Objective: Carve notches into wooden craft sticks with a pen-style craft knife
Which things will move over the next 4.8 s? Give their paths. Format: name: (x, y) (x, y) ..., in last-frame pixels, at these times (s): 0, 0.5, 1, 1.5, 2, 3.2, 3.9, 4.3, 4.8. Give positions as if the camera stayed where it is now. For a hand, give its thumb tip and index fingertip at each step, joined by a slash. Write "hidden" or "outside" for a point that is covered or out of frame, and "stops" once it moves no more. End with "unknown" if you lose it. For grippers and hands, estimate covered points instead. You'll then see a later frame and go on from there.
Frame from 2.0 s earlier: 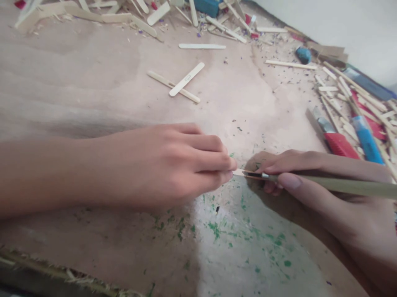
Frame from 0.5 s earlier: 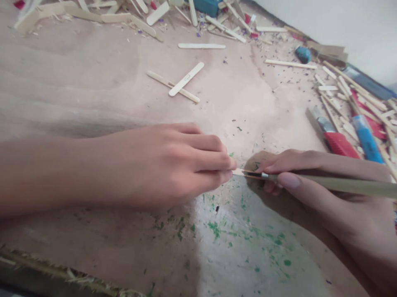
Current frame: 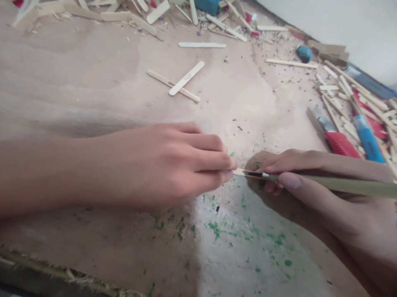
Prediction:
pen-style craft knife: (329, 183) (329, 183) (329, 183) (330, 183) (332, 184) (345, 190) (356, 191) (357, 191) (348, 194)
wooden craft stick: (240, 172) (240, 172) (240, 172) (240, 172) (241, 172) (260, 177) (252, 177) (244, 177) (238, 179)
left hand: (218, 178)/(226, 180) (217, 177)/(225, 181) (215, 175)/(226, 177) (217, 177)/(226, 180) (219, 177)/(226, 182) (245, 194)/(234, 190) (236, 187)/(233, 186) (219, 171)/(223, 183) (213, 164)/(217, 176)
right hand: (270, 177)/(263, 170) (269, 179)/(264, 170) (270, 179)/(264, 171) (270, 179)/(263, 170) (269, 178)/(261, 170) (287, 177)/(270, 188) (285, 173)/(269, 187) (289, 174)/(270, 190) (287, 174)/(265, 174)

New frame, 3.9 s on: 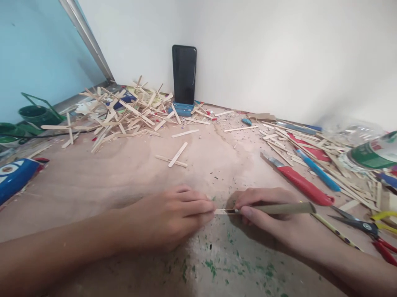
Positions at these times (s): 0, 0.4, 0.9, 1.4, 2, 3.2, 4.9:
pen-style craft knife: (272, 210) (270, 209) (268, 212) (264, 199) (334, 234) (278, 218) (266, 214)
wooden craft stick: (220, 212) (216, 213) (215, 216) (213, 214) (236, 211) (242, 209) (239, 208)
left hand: (207, 221)/(212, 222) (198, 212)/(206, 221) (196, 208)/(203, 217) (195, 212)/(197, 219) (213, 207)/(216, 213) (223, 205)/(222, 211) (216, 215)/(215, 216)
right hand: (235, 206)/(233, 217) (235, 206)/(233, 219) (232, 206)/(231, 208) (242, 195)/(234, 189) (305, 228)/(295, 217) (265, 220)/(246, 204) (253, 208)/(252, 223)

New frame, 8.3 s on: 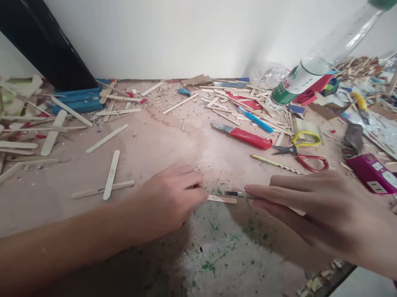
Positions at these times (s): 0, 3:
left hand: (202, 192)/(203, 202) (194, 212)/(190, 215)

